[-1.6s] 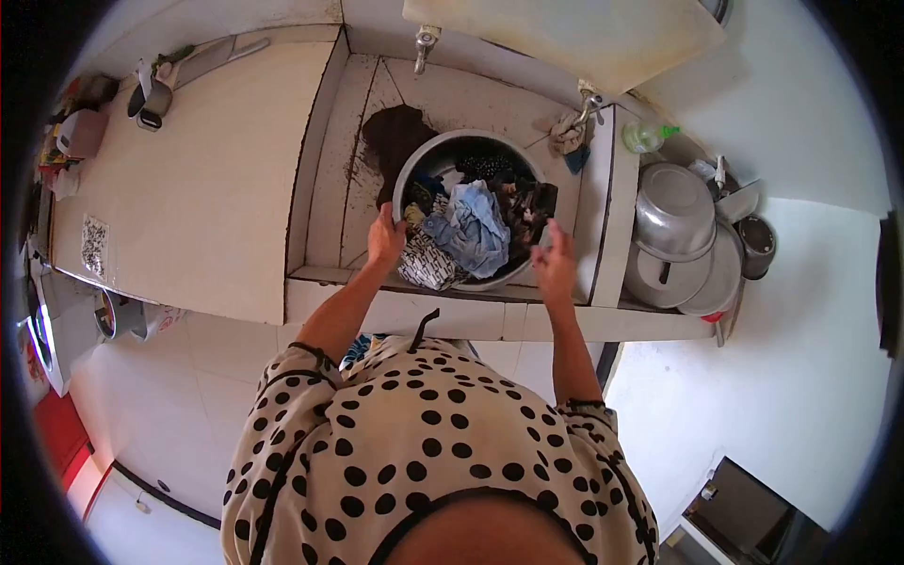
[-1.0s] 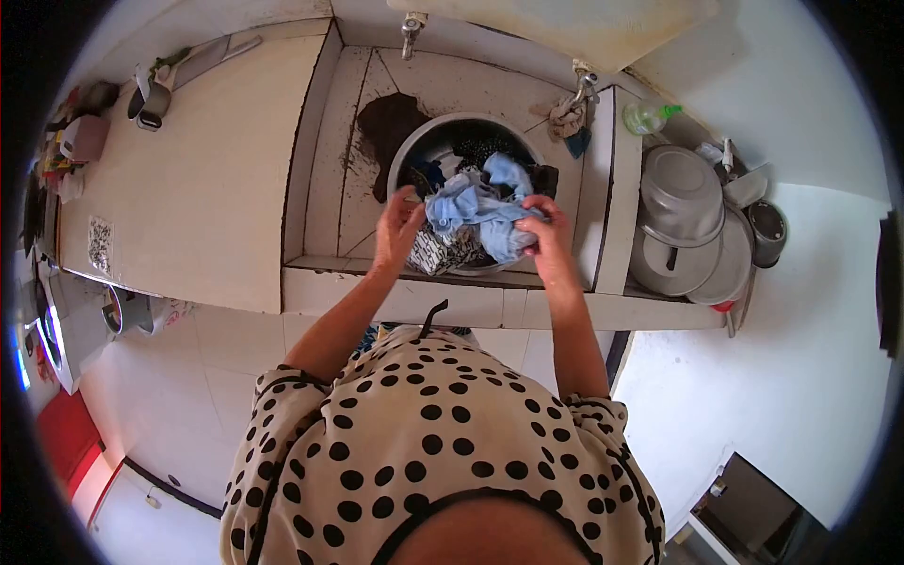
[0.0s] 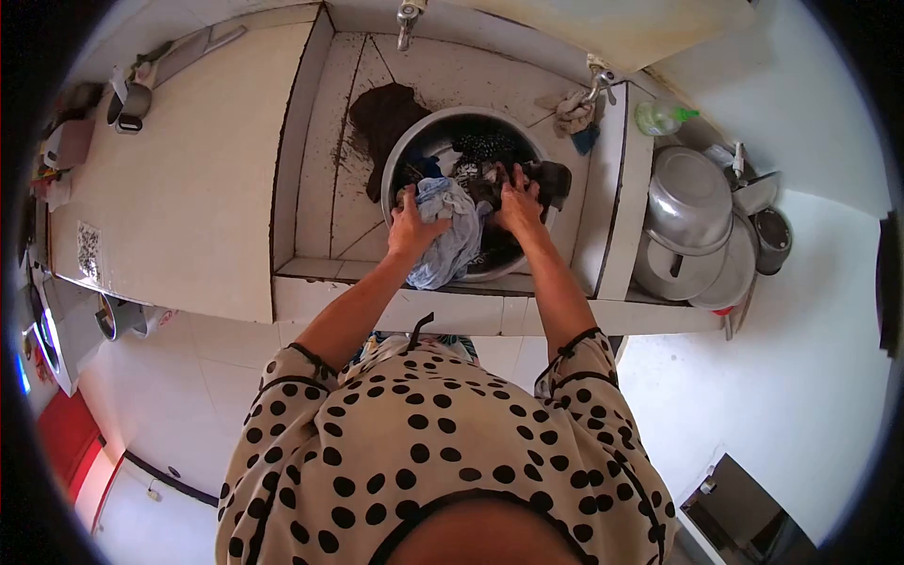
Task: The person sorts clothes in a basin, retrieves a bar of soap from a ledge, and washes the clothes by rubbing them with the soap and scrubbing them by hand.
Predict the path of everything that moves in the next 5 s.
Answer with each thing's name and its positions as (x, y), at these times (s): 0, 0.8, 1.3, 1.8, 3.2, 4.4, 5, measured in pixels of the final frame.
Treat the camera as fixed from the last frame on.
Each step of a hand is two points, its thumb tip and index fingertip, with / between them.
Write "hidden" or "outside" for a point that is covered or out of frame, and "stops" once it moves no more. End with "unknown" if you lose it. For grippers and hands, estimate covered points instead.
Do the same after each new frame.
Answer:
round metal basin: (466, 194) (466, 194) (467, 194) (489, 202) (504, 211) (500, 211) (477, 194)
light blue garment: (445, 230) (446, 226) (437, 232) (375, 195) (324, 153) stops
black-and-white patterned garment: (428, 262) (428, 262) (428, 262) (428, 262) (504, 231) (392, 139) (371, 149)
left hand: (447, 226)/(407, 185) (442, 213)/(420, 182) (429, 217)/(424, 206) (338, 156)/(356, 140) (509, 229)/(497, 208) (403, 162)/(401, 141) (350, 112)/(351, 119)
right hand: (492, 220)/(502, 165) (543, 217)/(566, 193) (514, 243)/(517, 240) (536, 250)/(539, 248) (545, 262)/(547, 264) (545, 262)/(544, 263) (518, 246)/(520, 250)

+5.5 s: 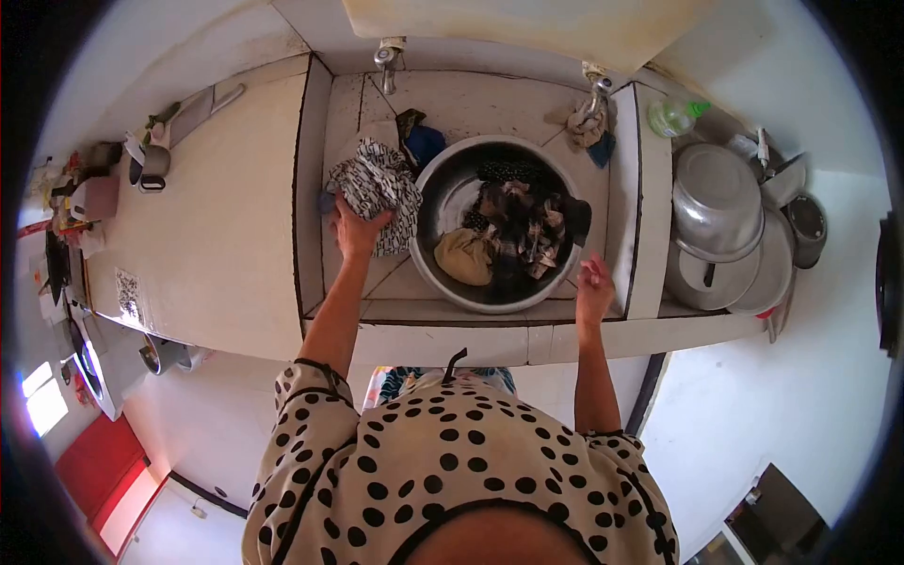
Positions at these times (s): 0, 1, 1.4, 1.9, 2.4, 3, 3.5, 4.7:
black-and-white patterned garment: (376, 191) (373, 186) (373, 190) (424, 236) (467, 230) (455, 250) (447, 264) hidden
dark brown plaid garment: (527, 226) (525, 227) (550, 253) (535, 256) (639, 232) (514, 231) stops
left hand: (387, 217)/(339, 190) (389, 217)/(346, 189) (368, 209)/(352, 199) (388, 224)/(392, 207) (490, 280)/(476, 245) (465, 302)/(463, 297) (460, 294)/(464, 292) (555, 390)/(548, 391)
right hand: (582, 272)/(589, 257) (507, 213)/(518, 194) (579, 240)/(595, 223) (537, 270)/(546, 254) (747, 349)/(745, 275) (572, 366)/(577, 352) (538, 416)/(540, 406) (645, 492)/(650, 486)

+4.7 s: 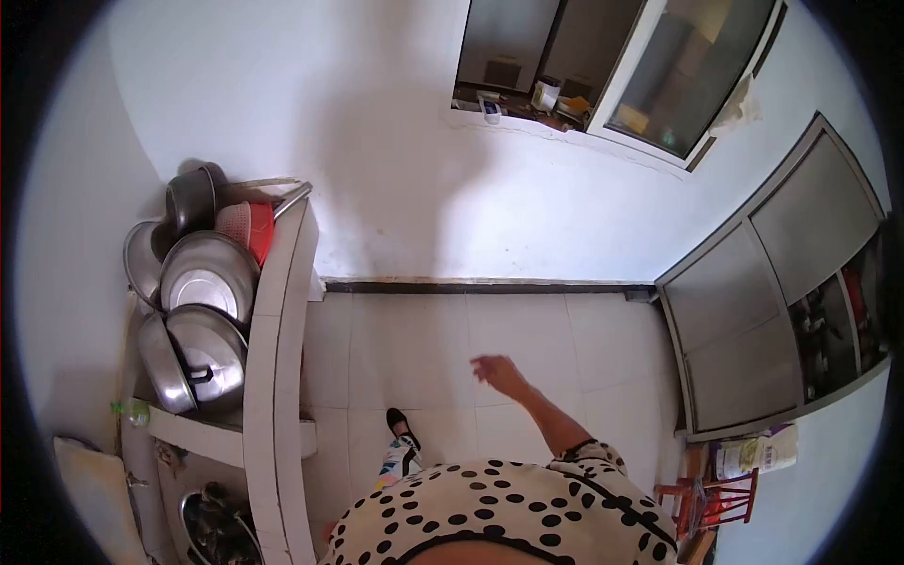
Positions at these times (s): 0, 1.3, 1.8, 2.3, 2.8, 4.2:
yellow bar of soap: (573, 105) hidden hidden hidden (578, 75) (275, 405)
left hand: (337, 510)/(340, 514) (389, 373)/(390, 376) (388, 321)/(389, 324) (396, 361)/(396, 363) (391, 332)/(391, 335) (411, 542)/(415, 540)
right hand: (481, 369)/(471, 363) (571, 101)/(570, 98) (568, 100)/(568, 96) (569, 95)/(571, 92) (572, 79)/(575, 76) (262, 378)/(253, 388)

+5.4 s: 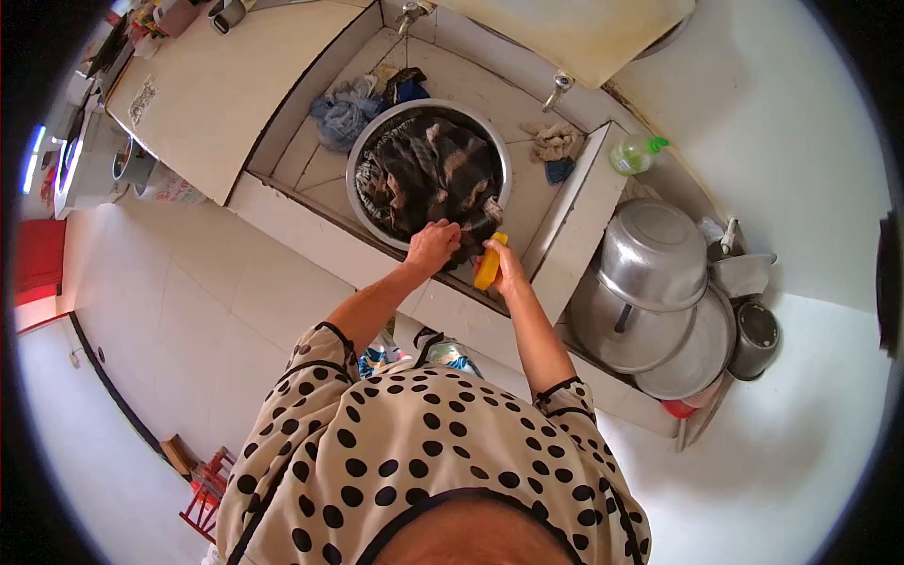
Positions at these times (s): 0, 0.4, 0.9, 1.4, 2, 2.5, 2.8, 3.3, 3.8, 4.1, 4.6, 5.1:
dark brown plaid garment: (435, 177) (383, 137) (353, 72) (377, 147) (391, 142) (391, 145) (387, 138) (340, 110) (332, 99) (332, 102) (344, 101) (335, 115)
yellow bar of soap: (490, 261) (503, 243) (507, 129) (448, 228) (444, 236) (452, 233) (444, 238) (428, 212) (376, 208) (379, 223) (366, 154) (383, 139)
left hand: (455, 245)/(453, 239) (457, 183)/(453, 187) (400, 111)/(404, 99) (365, 177)/(365, 175) (396, 194)/(404, 179) (382, 196)/(391, 182) (381, 194)/(378, 190) (372, 128)/(367, 119) (369, 134)/(389, 133) (369, 123)/(384, 106) (338, 117)/(391, 112) (330, 126)/(389, 123)
right hand: (485, 241)/(485, 243) (516, 211)/(502, 204) (514, 48)/(491, 14) (424, 197)/(447, 184) (421, 206)/(436, 192) (428, 216)/(443, 193) (420, 209)/(431, 192) (430, 157)/(413, 155) (363, 153)/(365, 157) (344, 188)/(350, 178) (343, 161)/(347, 116) (351, 142)/(364, 116)

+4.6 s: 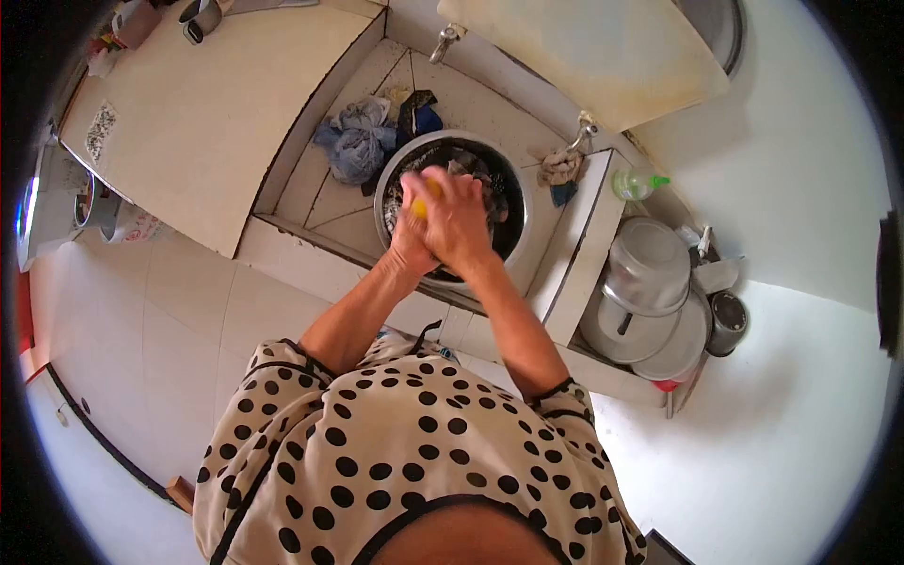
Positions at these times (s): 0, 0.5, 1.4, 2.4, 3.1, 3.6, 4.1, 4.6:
dark brown plaid garment: (477, 201) (465, 211) (435, 206) (432, 191) (432, 185) (446, 219) (439, 201) (438, 214)
yellow bar of soap: (421, 208) (436, 191) (469, 202) (469, 202) (469, 202) (469, 202) (469, 202) (462, 195)
left hand: (404, 176)/(458, 170) (388, 183)/(455, 183) (423, 195)/(435, 190) (429, 203)/(454, 204) (432, 194)/(445, 192) (433, 180)/(454, 183) (412, 228)/(425, 228) (408, 207)/(398, 191)
right hand: (409, 223)/(412, 175) (415, 202)/(427, 173) (396, 221)/(401, 220) (388, 215)/(406, 217) (384, 224)/(393, 217) (445, 159)/(452, 175) (400, 223)/(408, 228) (465, 219)/(466, 182)

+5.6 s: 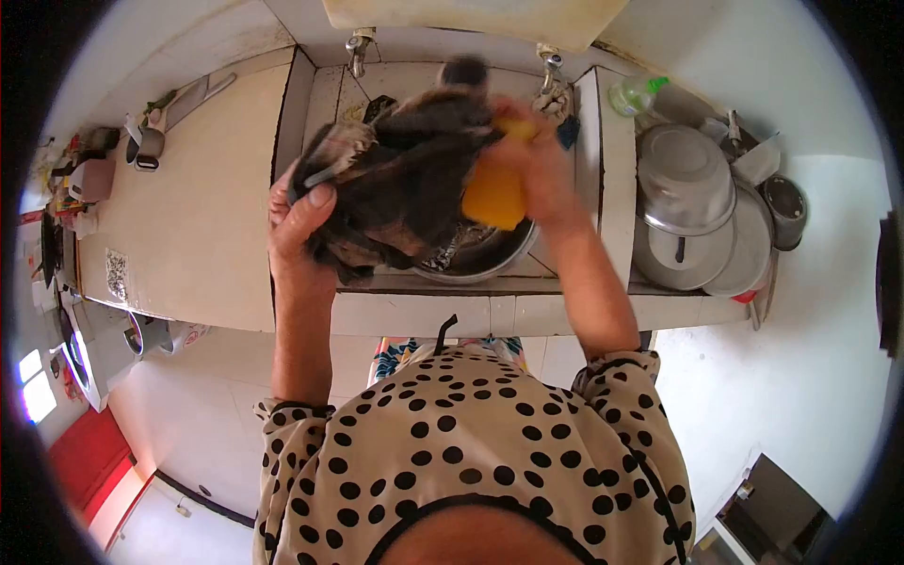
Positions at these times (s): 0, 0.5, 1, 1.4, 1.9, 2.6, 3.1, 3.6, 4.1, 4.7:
dark brown plaid garment: (395, 184) (324, 192) (304, 226) (462, 191) (430, 219) (417, 207) (379, 224) (387, 222) (415, 223) (415, 209)
yellow bar of soap: (497, 184) (522, 158) (508, 209) (549, 171) (492, 220) (429, 262) (448, 225) (464, 197) (477, 174) (439, 159)
left hand: (326, 194)/(338, 146) (246, 225)/(215, 183) (170, 323)/(195, 196) (456, 208)/(445, 175) (405, 180)/(423, 178) (413, 224)/(415, 231) (379, 202)/(430, 184) (391, 200)/(438, 188) (406, 221)/(415, 197) (401, 201)/(405, 203)
right hand: (484, 146)/(476, 113) (496, 122)/(496, 112) (489, 184)/(495, 169) (524, 167)/(519, 152) (472, 208)/(464, 177) (418, 272)/(416, 252) (379, 230)/(383, 201) (407, 191)/(413, 176) (461, 127)/(464, 131) (390, 212)/(399, 212)

